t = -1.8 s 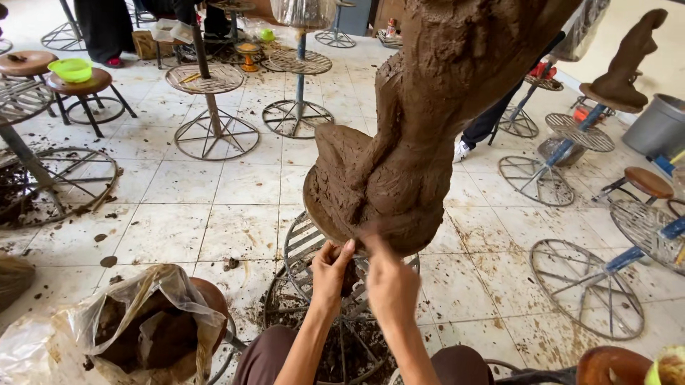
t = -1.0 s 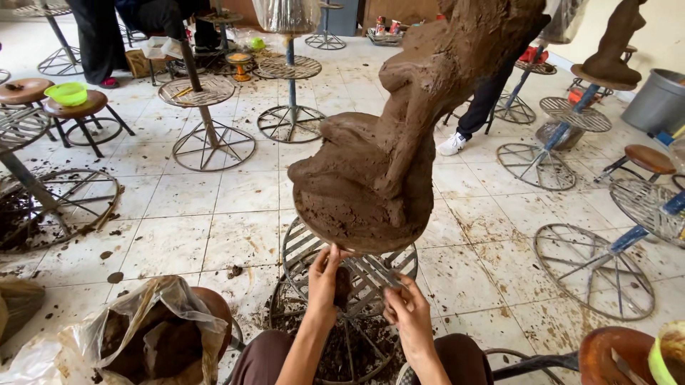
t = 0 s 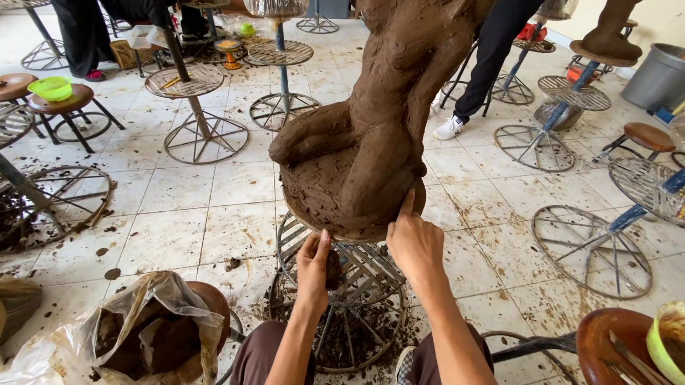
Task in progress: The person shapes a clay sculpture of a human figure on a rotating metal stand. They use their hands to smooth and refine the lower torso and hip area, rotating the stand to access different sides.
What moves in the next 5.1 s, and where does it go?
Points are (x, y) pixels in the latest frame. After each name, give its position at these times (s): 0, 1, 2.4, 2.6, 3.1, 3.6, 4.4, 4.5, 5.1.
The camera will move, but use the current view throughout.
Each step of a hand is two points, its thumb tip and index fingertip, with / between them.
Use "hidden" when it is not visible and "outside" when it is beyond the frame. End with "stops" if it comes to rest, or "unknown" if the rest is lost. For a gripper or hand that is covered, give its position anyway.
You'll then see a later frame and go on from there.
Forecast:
brown clay figure sculpture on round turntable: (380, 137) (377, 137) (363, 139) (363, 140) (362, 138) (362, 131) stops
hand-sized lump of dark clay: (333, 268) (332, 269) (326, 269) (335, 271) (351, 279) (347, 275) (365, 285) (367, 286) (314, 258)
left hand: (323, 235)/(331, 237) (324, 236)/(332, 238) (321, 234)/(326, 242) (330, 238)/(333, 245) (352, 243)/(353, 239) (342, 241)/(349, 243) (375, 259)/(371, 280) (368, 255)/(363, 278) (296, 228)/(309, 224)
right hand: (396, 225)/(400, 214) (411, 212)/(413, 210) (406, 243)/(404, 235) (392, 246)/(395, 237) (375, 251)/(382, 237) (372, 258)/(368, 242) (372, 287)/(365, 283) (373, 289)/(364, 289) (396, 284)/(389, 281)

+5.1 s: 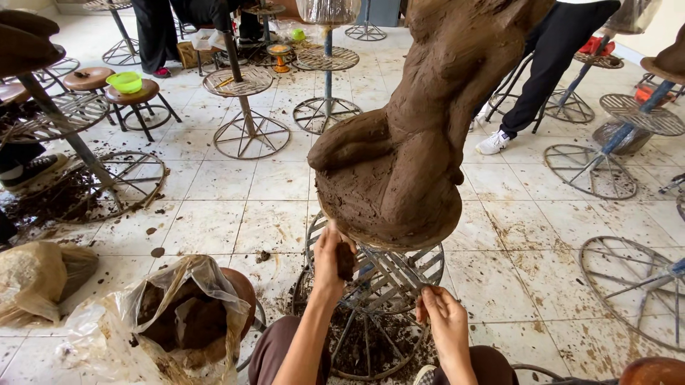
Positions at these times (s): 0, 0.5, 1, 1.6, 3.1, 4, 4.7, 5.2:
hand-sized lump of dark clay: (345, 260) (350, 270) (355, 269) (362, 270) (348, 262) (344, 259) (351, 265) (346, 256)
left hand: (330, 229)/(343, 226) (349, 232)/(354, 249) (350, 232)/(359, 234) (350, 236)/(355, 231) (338, 228)/(343, 226) (336, 226)/(340, 230) (342, 230)/(347, 236) (335, 224)/(339, 225)
right hand: (425, 297)/(417, 293) (413, 302)/(413, 293) (427, 297)/(431, 293) (438, 274)/(445, 260) (433, 218)/(444, 217) (387, 228)/(433, 215) (437, 213)/(455, 213) (464, 246)/(457, 249)

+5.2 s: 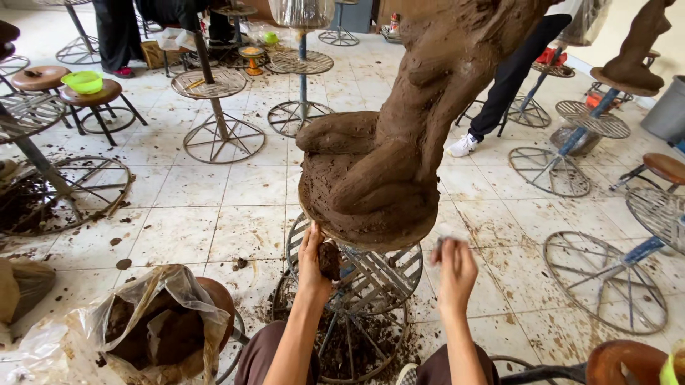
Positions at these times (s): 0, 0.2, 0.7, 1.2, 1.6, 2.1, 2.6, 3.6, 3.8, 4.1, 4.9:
brown clay figure sculpture on round turntable: (394, 144) (394, 147) (398, 148) (398, 150) (398, 150) (393, 152) (394, 156) stops
hand-sized lump of dark clay: (329, 260) (345, 282) (352, 283) (338, 283) (333, 272) (349, 274) (347, 272) (363, 282) (362, 282) (360, 283) (374, 285)
left hand: (318, 228)/(321, 229) (329, 245)/(342, 253) (338, 255)/(353, 259) (321, 270)/(336, 277) (300, 248)/(324, 244) (337, 243)/(345, 244) (333, 244)/(338, 235) (355, 251)/(366, 256) (353, 251)/(365, 253) (348, 250)/(360, 243) (369, 253)/(376, 267)
right hand: (444, 245)/(437, 248) (381, 281)/(388, 277) (353, 303)/(358, 271) (347, 302)/(346, 288) (396, 283)/(399, 273) (409, 280)/(418, 268) (413, 256)/(419, 248) (410, 233)/(410, 231) (387, 238)/(401, 223) (381, 234)/(394, 237) (393, 234)/(407, 231)

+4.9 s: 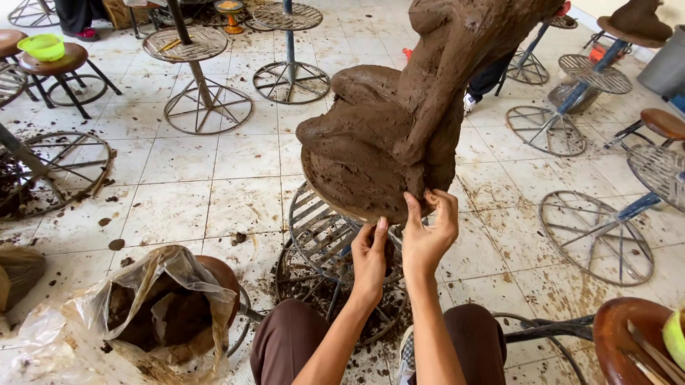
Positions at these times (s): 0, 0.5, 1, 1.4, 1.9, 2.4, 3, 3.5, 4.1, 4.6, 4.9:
hand-sized lump of dark clay: (389, 255) (393, 255) (391, 256) (377, 257) (362, 254) (364, 254) (374, 260) (371, 257) (397, 280) (406, 275) (392, 257)
left hand: (382, 222)/(390, 235) (389, 223)/(394, 240) (388, 223)/(393, 237) (371, 222)/(381, 225) (355, 215)/(364, 228) (353, 217)/(365, 227) (351, 231)/(375, 243) (336, 232)/(364, 238) (417, 253)/(416, 262) (428, 256)/(430, 253) (403, 235)/(404, 238)
right hand: (408, 201)/(423, 197) (416, 194)/(426, 194) (420, 185)/(431, 181) (398, 190)/(410, 197) (383, 215)/(403, 196) (393, 217)/(403, 208) (378, 278)/(381, 255) (388, 276)/(392, 264) (417, 267)/(424, 257) (424, 253)/(431, 248) (459, 238)/(459, 229)

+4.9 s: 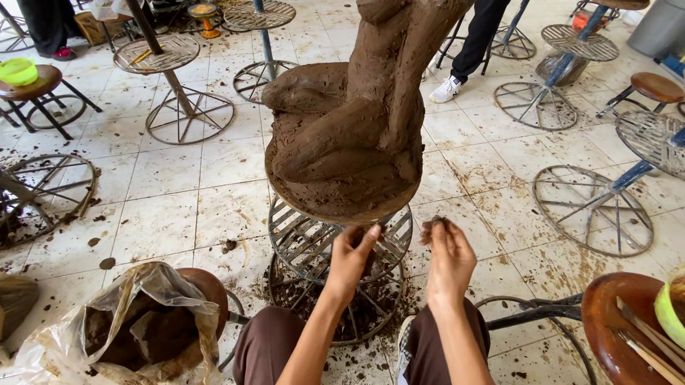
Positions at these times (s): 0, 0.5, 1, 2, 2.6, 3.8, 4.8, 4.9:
hand-sized lump of dark clay: (368, 257) (360, 256) (350, 254) (341, 255) (325, 251) (326, 251) (362, 259) (361, 256)
left hand: (376, 232)/(380, 235) (362, 225)/(368, 233) (347, 225)/(351, 234) (331, 225)/(341, 232) (314, 218)/(324, 226) (314, 220)/(324, 231) (366, 228)/(371, 237) (366, 227)/(373, 236)
right hand: (434, 231)/(434, 221) (407, 184)/(424, 182) (412, 175)/(413, 172) (380, 200)/(392, 195) (360, 208)/(376, 207) (371, 210)/(382, 213) (407, 202)/(406, 190) (410, 206)/(407, 192)

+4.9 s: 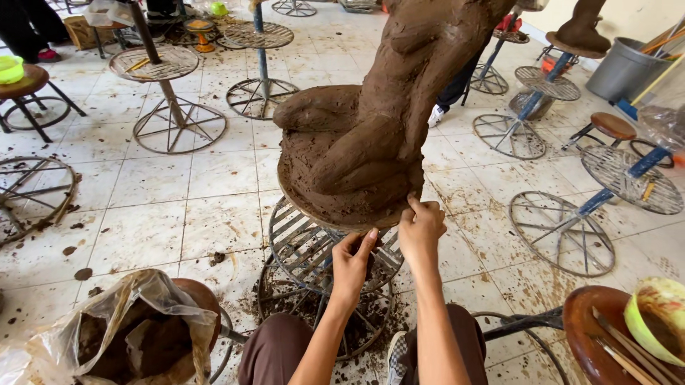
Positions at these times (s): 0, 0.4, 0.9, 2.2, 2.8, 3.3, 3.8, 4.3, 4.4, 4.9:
hand-sized lump of dark clay: (368, 262) (367, 265) (357, 266) (343, 262) (348, 261) (347, 264) (341, 263) (361, 265) (360, 264) (348, 259)
left hand: (374, 234)/(380, 244) (372, 236)/(378, 244) (358, 234)/(363, 244) (337, 229)/(348, 240) (344, 228)/(350, 245) (342, 230)/(350, 245) (336, 230)/(345, 238) (350, 242)/(352, 261) (344, 241)/(351, 258) (322, 234)/(338, 252)
right hand: (412, 218)/(408, 205) (408, 216)/(409, 201) (421, 215)/(407, 184) (392, 230)/(388, 210) (410, 199)/(390, 179) (399, 239)/(391, 213) (371, 250)/(366, 234) (362, 270)/(364, 253) (361, 274)/(364, 251) (361, 281)/(360, 271)

